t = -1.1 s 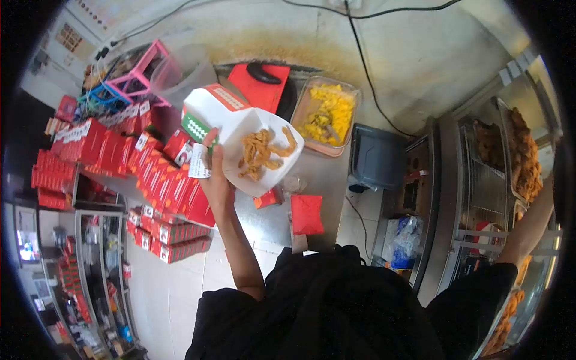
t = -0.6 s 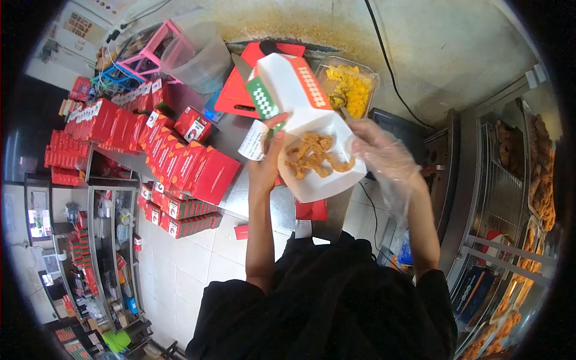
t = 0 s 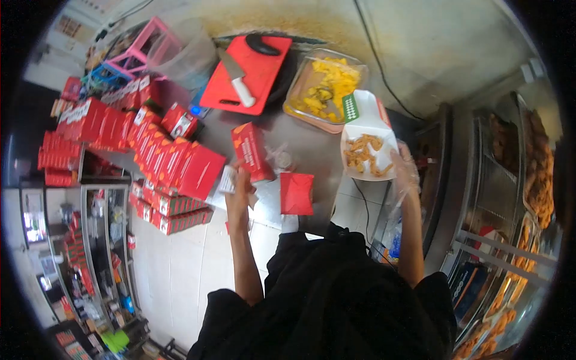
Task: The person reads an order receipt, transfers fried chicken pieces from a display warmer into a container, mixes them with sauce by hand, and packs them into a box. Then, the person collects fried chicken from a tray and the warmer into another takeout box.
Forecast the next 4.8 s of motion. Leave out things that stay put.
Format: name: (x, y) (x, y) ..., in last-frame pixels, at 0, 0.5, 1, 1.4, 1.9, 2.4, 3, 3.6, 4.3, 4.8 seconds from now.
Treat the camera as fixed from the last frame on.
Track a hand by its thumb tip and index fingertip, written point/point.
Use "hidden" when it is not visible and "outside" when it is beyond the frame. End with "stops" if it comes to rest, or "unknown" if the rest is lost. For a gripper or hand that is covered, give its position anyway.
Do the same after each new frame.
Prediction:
open white clamshell takeout box: (367, 137) (443, 153) (498, 189) (437, 158) (412, 137) (404, 138) (408, 128) (460, 117) hidden hidden
white paper order receipt: (230, 182) (323, 165) (355, 167) (405, 148) (388, 117) (381, 123) (385, 114) (429, 83) hidden hidden
small closed green, orange and white box: hidden hidden hidden hidden hidden hidden hidden (473, 178) (463, 216) (445, 215)
left hand: (241, 169)/(245, 163) (322, 143)/(329, 134) (363, 153)/(366, 145) (416, 143)/(414, 142) (399, 128)/(392, 129) (390, 132)/(385, 133) (394, 122)/(389, 123) (446, 97)/(441, 95) unknown
right hand: (391, 150)/(389, 142) (448, 182)/(450, 178) (498, 204)/(496, 211) (448, 181)/(452, 176) (516, 189)/(516, 203) (503, 239)/(505, 251) (514, 192)/(521, 204) (468, 186)/(478, 187) (457, 229)/(467, 218) (433, 226)/(449, 218)

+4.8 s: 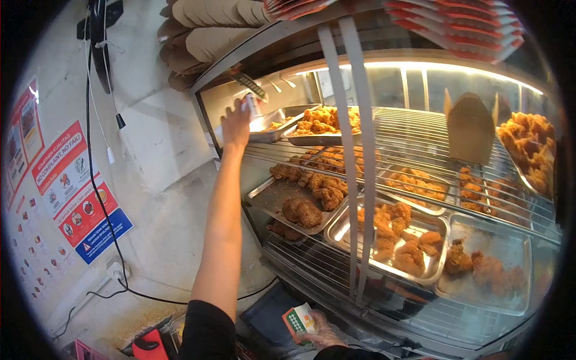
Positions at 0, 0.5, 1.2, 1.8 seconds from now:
open white clamshell takeout box: (248, 93) (218, 220) hidden hidden
white paper order receipt: (251, 106) (194, 247) hidden hidden
small closed green, orange and white box: (300, 322) outside hidden hidden
left hand: (242, 115)/(246, 102) (218, 250)/(203, 240) unknown
right hand: (300, 339)/(311, 315) outside unknown

